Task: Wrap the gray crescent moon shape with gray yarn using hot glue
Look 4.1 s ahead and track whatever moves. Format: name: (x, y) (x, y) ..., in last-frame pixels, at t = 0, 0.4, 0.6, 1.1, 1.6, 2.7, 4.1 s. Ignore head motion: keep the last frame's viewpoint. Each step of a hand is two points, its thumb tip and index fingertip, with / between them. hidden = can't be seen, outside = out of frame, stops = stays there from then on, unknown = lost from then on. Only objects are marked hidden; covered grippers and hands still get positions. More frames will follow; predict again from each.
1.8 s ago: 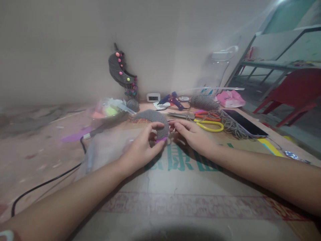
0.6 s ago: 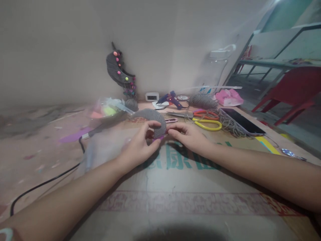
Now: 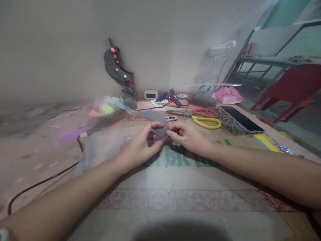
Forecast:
gray yarn-wrapped crescent with purple tip: (157, 118) (156, 117) (155, 115) (156, 116) (158, 117) (155, 120) (155, 128)
left hand: (163, 140)/(163, 128) (163, 137)/(160, 125) (162, 136)/(159, 125) (162, 137)/(160, 125) (162, 139)/(161, 127) (157, 129)/(147, 126) (158, 133)/(157, 129)
right hand: (167, 132)/(170, 138) (168, 125)/(169, 134) (166, 130)/(164, 134) (166, 131)/(164, 135) (165, 135)/(168, 140) (170, 123)/(165, 124) (169, 137)/(154, 129)

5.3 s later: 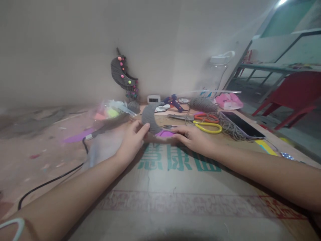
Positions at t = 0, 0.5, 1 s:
gray yarn-wrapped crescent with purple tip: (149, 118) (142, 116) (144, 118)
gray yarn strand: (161, 139) (162, 149) (162, 149)
right hand: (172, 134)/(167, 134) (179, 143)/(171, 132) (179, 107)/(179, 101)

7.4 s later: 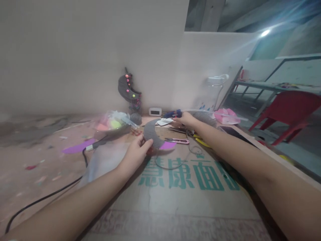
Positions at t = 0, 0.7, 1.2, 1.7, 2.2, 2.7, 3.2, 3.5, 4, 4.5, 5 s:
gray yarn-wrapped crescent with purple tip: (150, 133) (151, 134) (148, 132) (150, 134) (151, 135) (154, 136) (156, 139) (157, 139) (158, 139) (160, 141) (160, 141)
gray yarn strand: (170, 168) (170, 168) (170, 168) (168, 175) (178, 143) (171, 144) (175, 152) (175, 149) stops
left hand: (154, 140)/(153, 141) (155, 140)/(153, 141) (154, 139)/(152, 141) (154, 140)/(151, 143) (155, 140)/(154, 142) (157, 142)/(156, 142) (158, 146)/(157, 145) (159, 146)/(158, 146) (160, 147)/(160, 147) (161, 149)/(161, 150) (160, 145)/(159, 141)
right hand: (172, 119)/(175, 119) (178, 120)/(179, 118) (181, 136)/(182, 134) (176, 166)/(179, 173) (184, 139)/(181, 132) (176, 158)/(169, 136) (177, 152)/(177, 154) (178, 150)/(178, 152) (177, 152)/(178, 154) (177, 151)/(176, 154) (176, 152)/(179, 158)

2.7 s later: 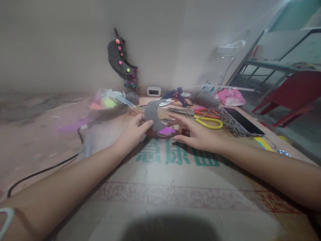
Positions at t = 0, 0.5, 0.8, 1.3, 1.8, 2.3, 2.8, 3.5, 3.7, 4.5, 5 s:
gray yarn-wrapped crescent with purple tip: (151, 114) (153, 118) (155, 118) (156, 118) (158, 120) (158, 119) (160, 119) (160, 120) (159, 119) (159, 114) (168, 113)
gray yarn strand: (170, 123) (173, 131) (174, 128) (173, 128) (173, 129) (173, 128) (174, 129) (174, 129) (174, 128) (176, 124) (174, 129)
left hand: (155, 121)/(154, 122) (156, 125)/(155, 125) (157, 125)/(156, 126) (158, 126)/(158, 126) (159, 128)/(159, 129) (158, 123)/(157, 120) (162, 136)/(162, 127) (159, 134)/(163, 127) (158, 126)/(161, 128) (157, 124)/(154, 122) (161, 124)/(157, 116)
right hand: (174, 136)/(167, 115) (176, 130)/(175, 133) (177, 129)/(177, 132) (176, 131)/(176, 133) (176, 131)/(175, 133) (175, 131)/(177, 137) (174, 133)/(177, 139) (174, 134)/(178, 139) (174, 134)/(178, 140) (181, 123)/(180, 126) (175, 139)/(179, 144)

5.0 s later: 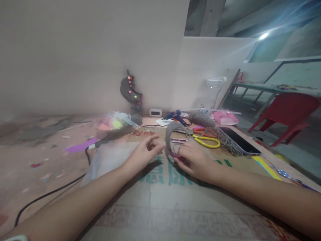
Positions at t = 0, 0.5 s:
gray yarn-wrapped crescent with purple tip: (169, 134) (151, 141)
gray yarn strand: (175, 149) (170, 158)
left hand: (163, 145)/(159, 136) (160, 142)/(160, 145)
right hand: (176, 159)/(181, 164) (172, 166)/(174, 165)

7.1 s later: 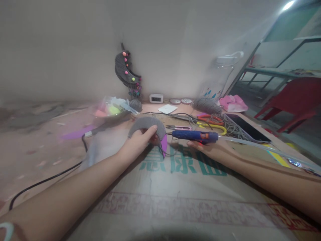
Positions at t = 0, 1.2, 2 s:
dark blue hot glue gun: (195, 136) (180, 95) (179, 100)
right hand: (185, 140)/(185, 136) (179, 99)/(179, 99) (185, 115)/(183, 112)

